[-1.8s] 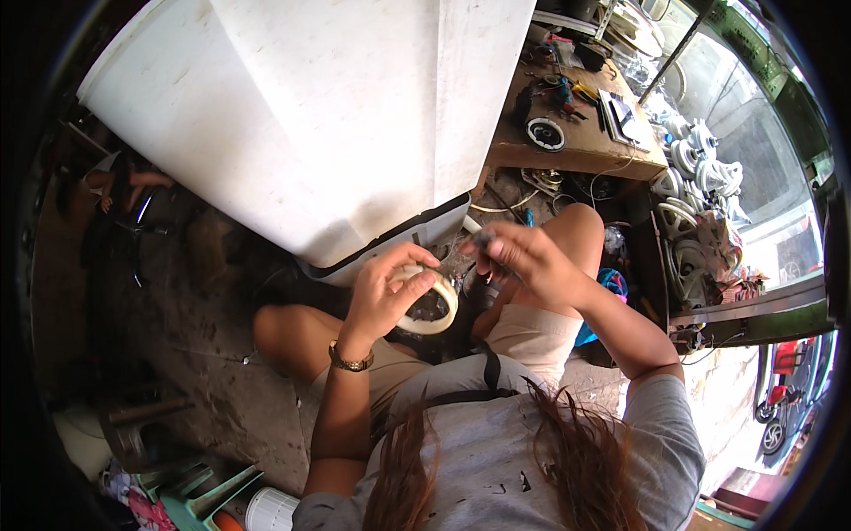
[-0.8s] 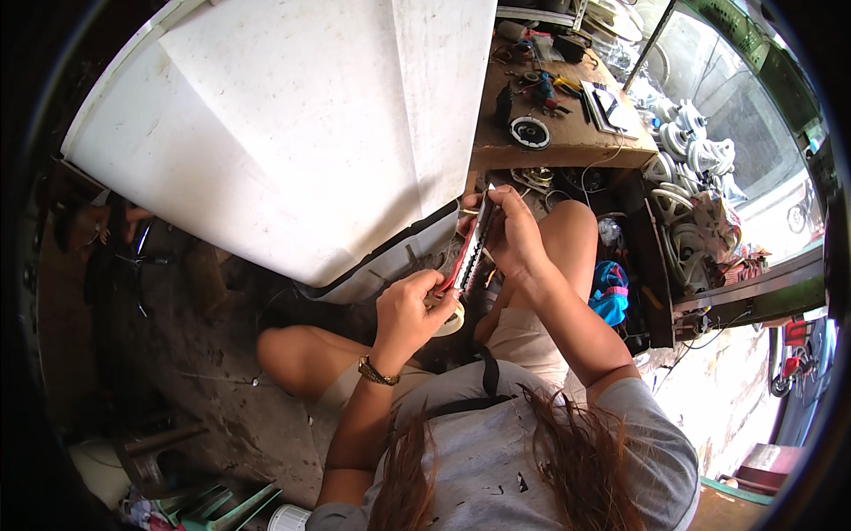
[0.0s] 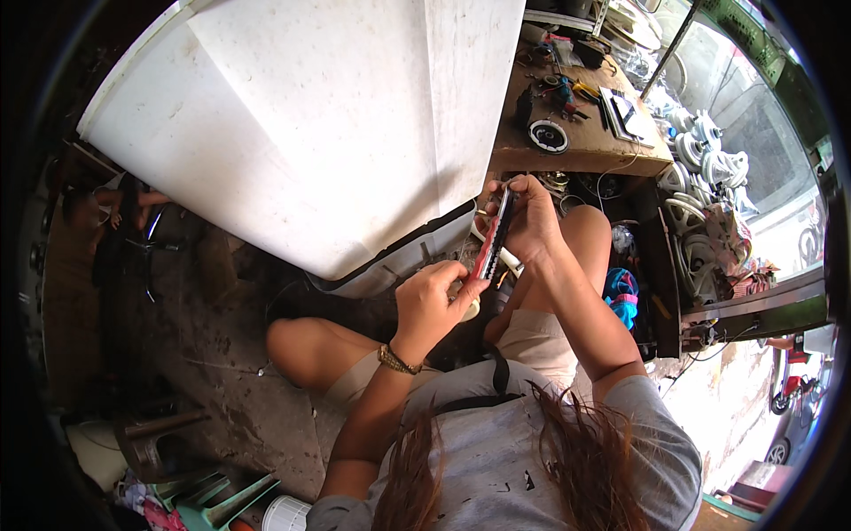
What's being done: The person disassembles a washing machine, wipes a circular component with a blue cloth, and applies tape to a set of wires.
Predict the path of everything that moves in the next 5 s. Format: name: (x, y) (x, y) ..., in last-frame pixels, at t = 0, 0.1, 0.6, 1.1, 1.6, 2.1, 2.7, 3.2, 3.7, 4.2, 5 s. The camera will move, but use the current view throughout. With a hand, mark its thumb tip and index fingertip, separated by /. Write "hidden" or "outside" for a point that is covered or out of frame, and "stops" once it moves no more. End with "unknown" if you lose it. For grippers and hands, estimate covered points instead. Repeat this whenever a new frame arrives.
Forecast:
cream plastic ring: (463, 304) (467, 303) (452, 304) (443, 293) (442, 278) (441, 291) (432, 305) (419, 307) (417, 309) (416, 306) (419, 301)
red utility knife: (493, 235) (495, 236) (482, 228) (498, 242) (481, 274) (515, 277) (556, 204) (549, 206) (546, 207) (550, 215) (559, 219)
left hand: (480, 280)/(463, 283) (485, 279)/(467, 282) (466, 273)/(449, 280) (431, 263)/(431, 260) (435, 270)/(423, 262) (467, 288)/(423, 261) (452, 300)/(423, 260) (442, 303)/(410, 263) (439, 306)/(409, 264) (438, 305)/(411, 265) (444, 296)/(419, 257)
right hand: (515, 181)/(503, 184) (512, 183)/(506, 184) (510, 164)/(483, 170) (504, 256)/(495, 221) (484, 281)/(473, 256) (491, 281)/(476, 263) (493, 281)/(461, 274) (480, 276)/(453, 275) (480, 276)/(448, 278) (487, 288)/(460, 289) (478, 280)/(465, 268)

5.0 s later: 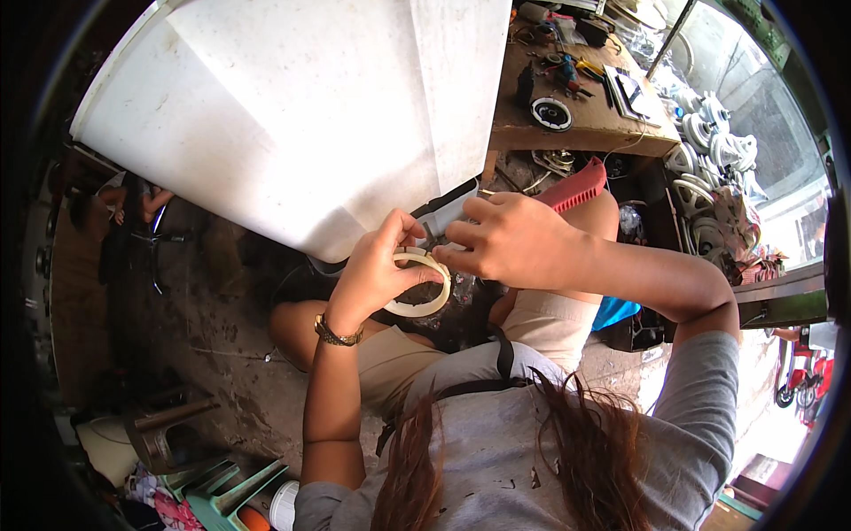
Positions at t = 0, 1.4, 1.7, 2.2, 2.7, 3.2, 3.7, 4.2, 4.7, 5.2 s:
red utility knife: (558, 196) (567, 234) (462, 246) (462, 249) (461, 251) (468, 254) (470, 259) (472, 262) (513, 290) (528, 239)
left hand: (441, 277)/(415, 238) (428, 269)/(415, 248) (429, 262)/(412, 235) (433, 263)/(411, 238) (433, 261)/(413, 240) (433, 264)/(408, 241) (440, 270)/(414, 245) (443, 273)/(420, 250) (448, 277)/(426, 252) (427, 266)/(410, 246)
right hand: (475, 260)/(461, 248) (487, 262)/(460, 253) (475, 255)/(458, 235) (473, 259)/(461, 241) (467, 258)/(457, 245) (474, 261)/(467, 244) (468, 263)/(460, 250) (469, 264)/(462, 254) (472, 261)/(461, 261) (509, 199)/(496, 195)

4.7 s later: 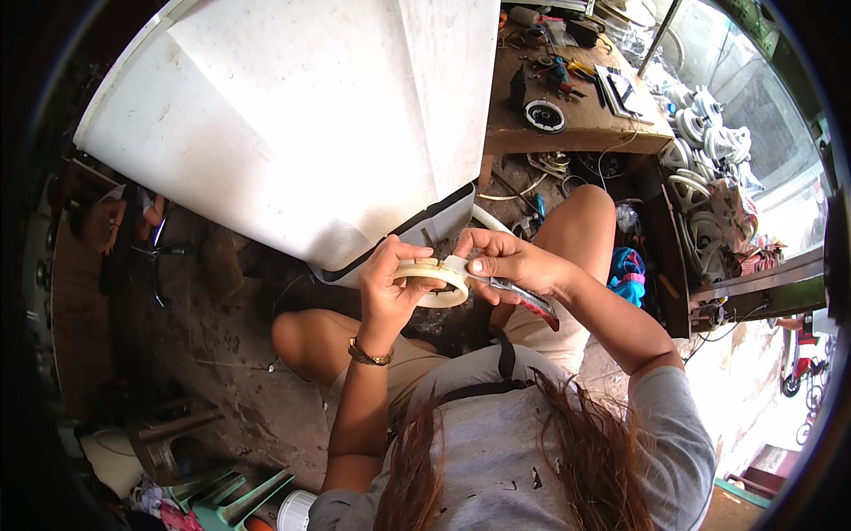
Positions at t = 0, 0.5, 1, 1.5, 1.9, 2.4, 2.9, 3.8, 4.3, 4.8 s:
cream plastic ring: (431, 281) (418, 278) (415, 273) (414, 271) (413, 271) (409, 271) (411, 270) (419, 272) stops
red utility knife: (512, 289) (525, 239) (550, 270) (554, 244) (554, 229) (563, 225) (553, 221) (562, 227) stops
left hand: (448, 279)/(425, 256) (426, 270)/(409, 251) (408, 251)/(397, 242) (411, 247)/(398, 238) (412, 247)/(400, 237) (405, 245)/(396, 237) (408, 245)/(397, 236) (421, 248)/(411, 240) stops
right hand: (471, 262)/(459, 264) (505, 200)/(492, 197) (471, 266)/(452, 248) (482, 251)/(452, 237) (482, 248)/(446, 237) (492, 247)/(456, 238) (486, 248)/(443, 237) (494, 263)/(461, 255) (493, 253)/(457, 237) (494, 264)/(459, 254)

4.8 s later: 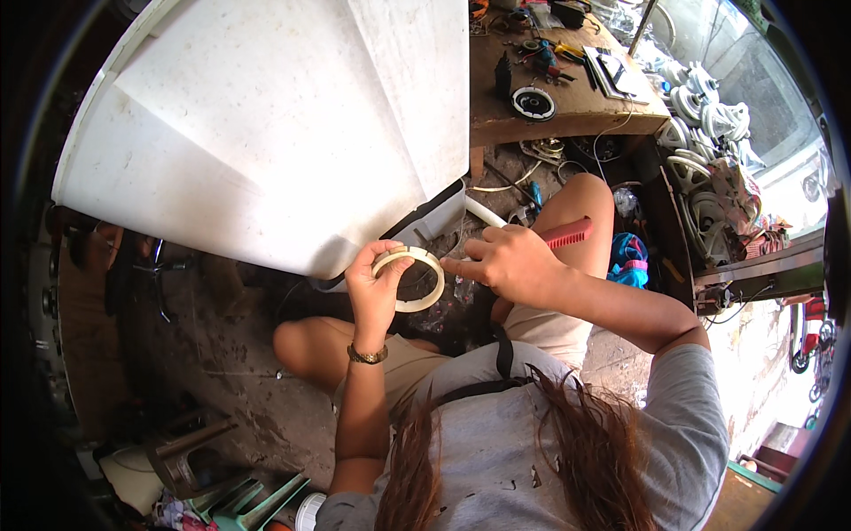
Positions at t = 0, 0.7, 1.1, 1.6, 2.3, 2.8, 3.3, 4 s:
cream plastic ring: (408, 279) (409, 269) (433, 242) (458, 227) (490, 178) (518, 200) (461, 246) (438, 241)
red utility knife: (553, 236) (577, 236) (632, 128) (587, 74) (576, 73) stops
blue cloth: (628, 260) (628, 260) (628, 260) (628, 260) (628, 264) (637, 128) (481, 287) (430, 278)
left hand: (408, 255)/(397, 247) (385, 244)/(393, 240) (398, 239)/(415, 233) (427, 225)/(440, 222) (491, 191)/(491, 175) (494, 172)/(497, 183) (423, 206)/(439, 222) (399, 226)/(430, 216)
right hand: (484, 266)/(448, 258) (514, 178)/(500, 175) (644, 97)/(634, 93) (616, 62)/(620, 64) (625, 260)/(624, 256) (553, 160)/(543, 123) (483, 245)/(469, 230) (457, 181)/(443, 196)

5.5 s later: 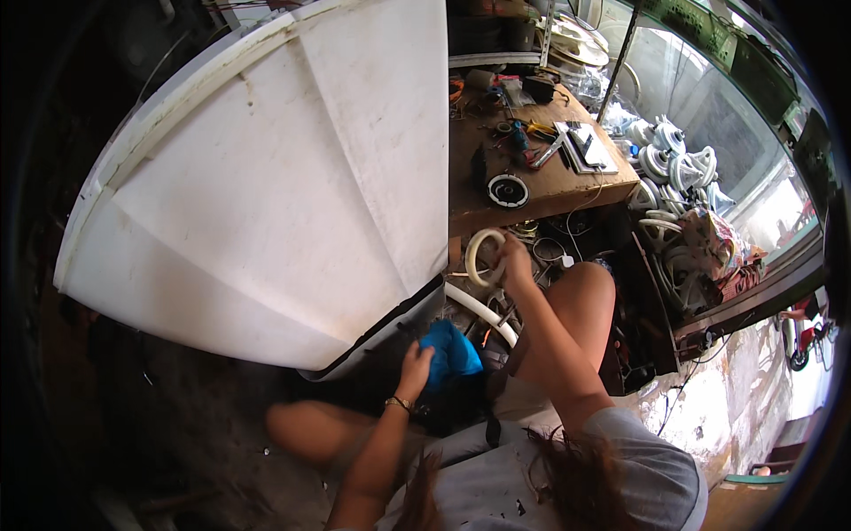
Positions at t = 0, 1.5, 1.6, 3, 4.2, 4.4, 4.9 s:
cream plastic ring: (487, 258) (459, 390) (461, 392) (452, 429) hidden hidden (458, 401)
blue cloth: (451, 353) (420, 419) stops
black round rubber seal: (507, 191) (415, 372) (416, 374) (412, 395) (423, 386) (422, 391) (415, 375)
white notched plastic ring: (507, 191) (414, 381) (415, 384) (413, 419) (422, 417) (419, 414) (411, 403)
left hand: (431, 348)/(430, 346) (382, 346)/(393, 352) (382, 347)/(394, 353) (407, 368)/(398, 388) (417, 370)/(405, 384) (411, 364)/(401, 380) (406, 366)/(391, 378)
right hand: (501, 243)/(490, 231) (428, 357)/(427, 348) (428, 359)/(426, 351) (411, 391)/(420, 402) (430, 395)/(434, 378) (426, 387)/(432, 376) (419, 378)/(424, 373)

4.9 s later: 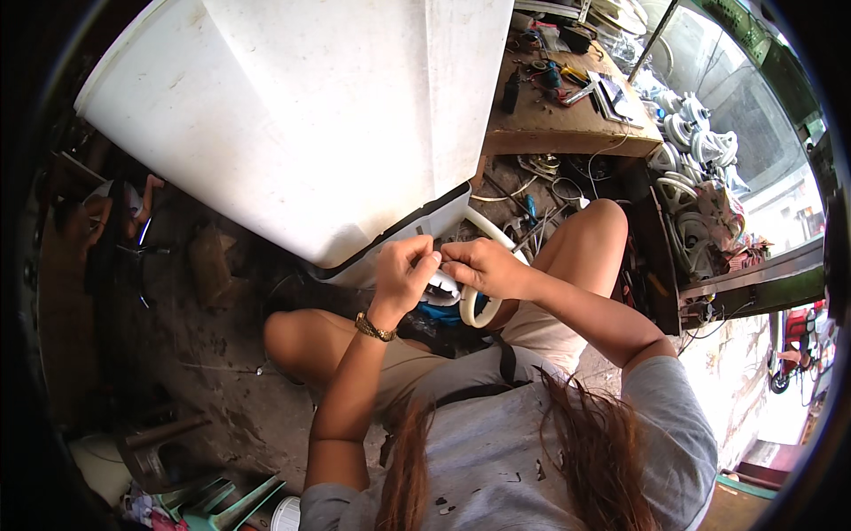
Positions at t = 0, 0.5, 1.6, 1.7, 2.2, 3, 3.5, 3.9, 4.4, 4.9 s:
cream plastic ring: (481, 301) (473, 298) (467, 308) (476, 294) (521, 253) (564, 150) (531, 152) (515, 184) (462, 252) (469, 250)
black round rubber seal: (443, 265) (436, 263) (432, 258) (443, 256) (444, 269) (464, 280) (468, 256) (454, 234) (446, 243) (458, 243)
white notched plastic ring: (443, 283) (436, 269) (431, 266) (437, 260) (449, 266) (564, 97) (607, 65) stops
left hand: (436, 252)/(417, 266) (452, 248)/(410, 223) (446, 264)/(430, 244) (453, 270)/(440, 234) (432, 260)/(433, 240) (453, 273)/(454, 257) (452, 245)/(466, 236) (441, 232)/(439, 207) (425, 232)/(432, 208) (429, 230)/(446, 213)
right hand: (446, 270)/(450, 268) (456, 258)/(455, 260) (448, 261)/(451, 270) (464, 236)/(460, 247) (507, 209)/(501, 198) (578, 101)/(566, 116) (556, 131)/(547, 138) (550, 172)/(540, 180) (457, 291)/(466, 242) (456, 290)/(453, 227)

